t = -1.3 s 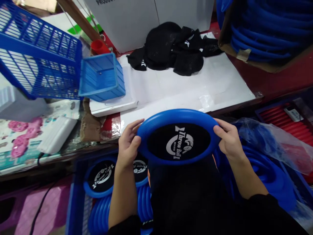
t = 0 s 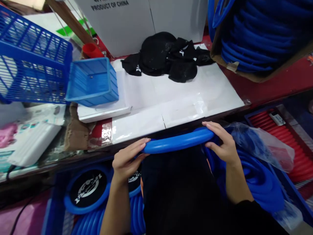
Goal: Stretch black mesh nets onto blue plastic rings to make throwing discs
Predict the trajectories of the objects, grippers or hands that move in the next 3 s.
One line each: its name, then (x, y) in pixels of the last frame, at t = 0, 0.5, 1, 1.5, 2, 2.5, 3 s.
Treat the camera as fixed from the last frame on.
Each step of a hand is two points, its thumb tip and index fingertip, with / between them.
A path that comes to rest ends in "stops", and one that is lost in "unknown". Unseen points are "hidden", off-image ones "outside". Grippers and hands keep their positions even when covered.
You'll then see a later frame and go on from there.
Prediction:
assembled blue throwing disc with black mesh: (177, 142) (175, 146) (184, 144) (184, 150) (187, 150) (197, 119) (187, 135)
left hand: (150, 152)/(146, 145) (154, 157)/(145, 142) (166, 164)/(159, 147) (171, 194)/(172, 147) (136, 136)/(158, 106) (123, 115)/(142, 104) (155, 152)/(141, 112)
right hand: (202, 143)/(204, 125) (202, 149)/(199, 135) (205, 138)/(196, 135) unknown

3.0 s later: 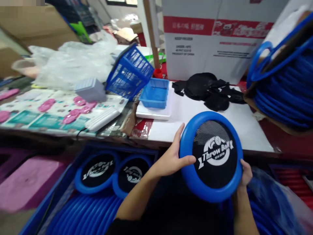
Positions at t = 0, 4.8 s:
left hand: (194, 157)/(185, 124) (226, 122)/(225, 122)
right hand: (238, 157)/(231, 153) (224, 148)/(214, 141)

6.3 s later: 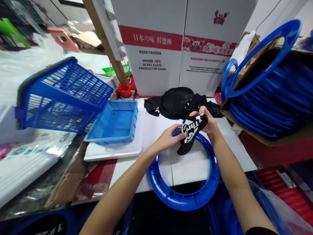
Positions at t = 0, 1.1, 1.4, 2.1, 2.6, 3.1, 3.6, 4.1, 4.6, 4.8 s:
black mesh net with white logo: (191, 132) (186, 142) (182, 156) (186, 156) (193, 155) (192, 157) (190, 157) (186, 162) stops
left hand: (187, 133)/(185, 127) (184, 130)/(184, 125) (190, 146)/(186, 140) (191, 146)/(190, 127) (187, 135)/(183, 129) (187, 163)/(191, 163) (186, 154)/(186, 151) (179, 154)/(177, 156) (183, 159)/(179, 146) (186, 158)/(178, 148)
right hand: (202, 115)/(201, 116) (184, 127)/(181, 124) (196, 136)/(196, 134) (190, 137)/(185, 132) (193, 133)/(191, 133) (192, 135)/(190, 136) (189, 137)/(189, 136) (188, 139)/(187, 138) (191, 136)/(190, 135) (190, 139)/(190, 138)

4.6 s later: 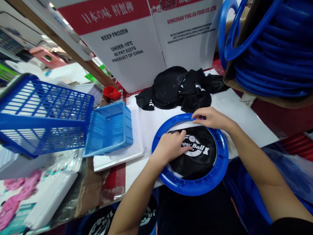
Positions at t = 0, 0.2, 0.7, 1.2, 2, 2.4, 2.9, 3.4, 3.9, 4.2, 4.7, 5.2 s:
black mesh net with white logo: (192, 151) (192, 150) (190, 151) (188, 152) (185, 150) (185, 148) (185, 147) stops
left hand: (189, 147)/(183, 135) (192, 146)/(182, 137) (185, 138)/(183, 131) (182, 136)/(182, 134) (177, 128)/(177, 131) (177, 125)/(183, 125) (176, 126)/(180, 126) (178, 124)/(182, 123) (176, 126)/(184, 120) (175, 126)/(183, 121) (175, 127)/(183, 121) (172, 128)/(182, 121)
right hand: (191, 122)/(191, 122) (192, 126)/(192, 124) (191, 130)/(189, 128) (189, 127)/(191, 130) (186, 126)/(186, 128) (187, 123)/(185, 124) (190, 122)/(186, 127) (190, 121)/(185, 125) (190, 121)/(184, 122) stops

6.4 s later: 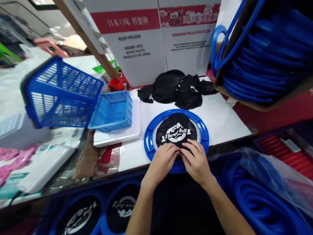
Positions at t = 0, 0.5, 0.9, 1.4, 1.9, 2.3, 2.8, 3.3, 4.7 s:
blue plastic ring: (177, 140) (176, 132) (177, 133) (177, 132) (177, 132) (184, 139) (186, 147) stops
black mesh net with white logo: (176, 133) (176, 128) (177, 130) (177, 130) (178, 130) (183, 136) (184, 146) (181, 142) (182, 142)
left hand: (178, 151)/(181, 152) (179, 146)/(182, 148) (180, 152)/(185, 153) (180, 154)/(184, 155) (180, 152)/(182, 154) (171, 141)/(169, 133) (169, 137)/(169, 137) (159, 131)/(162, 132) (158, 132)/(161, 134)
right hand: (184, 153)/(177, 148) (186, 145)/(183, 147) (191, 151)/(183, 151) (192, 152)/(186, 155) (195, 152)/(186, 155) (188, 161)/(188, 162) (171, 134)/(172, 135) (162, 126)/(163, 128) (161, 126)/(162, 126)

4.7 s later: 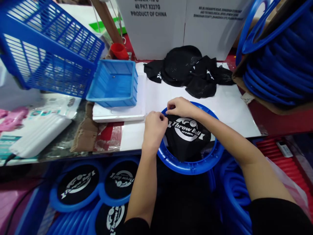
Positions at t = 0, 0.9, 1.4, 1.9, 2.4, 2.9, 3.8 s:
blue plastic ring: (190, 137) (192, 142) (189, 145) stops
black mesh net with white logo: (187, 133) (190, 138) (188, 141) stops
left hand: (163, 117)/(166, 120) (184, 153)/(178, 155) (196, 116)/(195, 114) (194, 113)/(194, 114) (194, 112)/(194, 113) (194, 111)/(196, 114) (187, 116)/(189, 115)
right hand: (167, 112)/(168, 112) (199, 126)/(201, 126) (199, 113)/(199, 113) (199, 112)/(196, 115) (198, 110)/(197, 112) stops

